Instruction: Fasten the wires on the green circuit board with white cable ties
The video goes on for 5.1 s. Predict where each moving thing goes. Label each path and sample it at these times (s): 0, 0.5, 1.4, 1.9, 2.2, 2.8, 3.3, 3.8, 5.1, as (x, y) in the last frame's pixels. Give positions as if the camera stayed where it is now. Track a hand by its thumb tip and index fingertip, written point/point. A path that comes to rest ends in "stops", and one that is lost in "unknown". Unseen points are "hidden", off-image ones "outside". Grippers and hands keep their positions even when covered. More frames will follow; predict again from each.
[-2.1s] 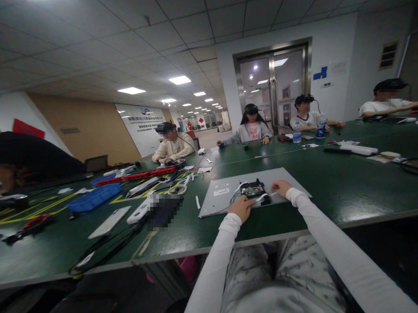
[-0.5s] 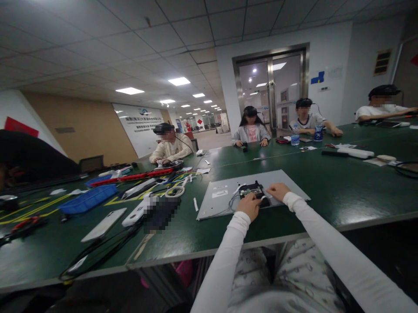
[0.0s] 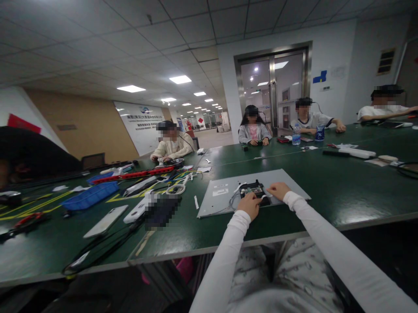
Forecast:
left hand: (257, 205)/(263, 200) (255, 205)/(262, 201) (253, 204)/(259, 202) (253, 204)/(259, 202) (255, 205)/(260, 201) (257, 205)/(261, 200) (253, 204)/(259, 202) (250, 202)/(254, 204) (249, 201)/(252, 204)
right hand: (266, 189)/(272, 195) (266, 190)/(272, 195) (269, 196)/(272, 196) (269, 196)/(271, 196) (269, 196)/(271, 196) (269, 196)/(271, 196) (269, 196)/(272, 195) (270, 194)/(273, 193) (268, 185)/(270, 186)

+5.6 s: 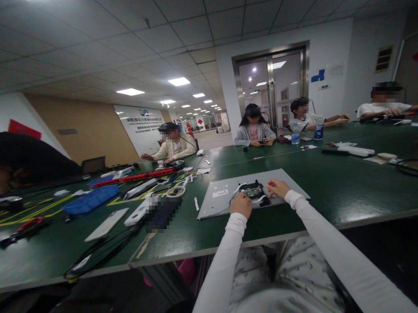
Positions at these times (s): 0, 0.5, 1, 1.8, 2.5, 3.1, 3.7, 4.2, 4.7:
white cable tie: (197, 204) (197, 204) (197, 204) (196, 204) (196, 204) (195, 198) (197, 188) (220, 186) (231, 191)
left hand: (248, 202)/(252, 201) (256, 206)/(261, 201) (259, 205)/(261, 201) (204, 198)/(205, 195) (193, 203)/(192, 202) (197, 202)/(194, 199) (199, 194)/(198, 191) (218, 191)/(217, 187) (227, 193)/(227, 187)
right hand: (266, 186)/(268, 188) (266, 187)/(268, 188) (266, 187)/(268, 189) (273, 182)/(275, 181) (273, 183)/(274, 181) (274, 183)/(274, 182) (273, 183)/(274, 183) (267, 185)/(266, 183) (243, 194)/(236, 187)

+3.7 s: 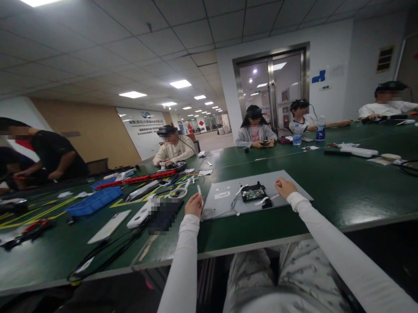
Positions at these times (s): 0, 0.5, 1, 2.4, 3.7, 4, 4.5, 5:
white cable tie: (199, 190) (222, 188) (233, 193) (234, 201) stops
left hand: (201, 195)/(200, 193) (220, 192)/(220, 188) (229, 195)/(229, 189) (227, 199)/(229, 196) (227, 200)/(230, 197) (227, 200)/(230, 198) stops
right hand: (276, 185)/(276, 184) (270, 187)/(268, 185) (245, 196)/(239, 189) (243, 203)/(239, 203) stops

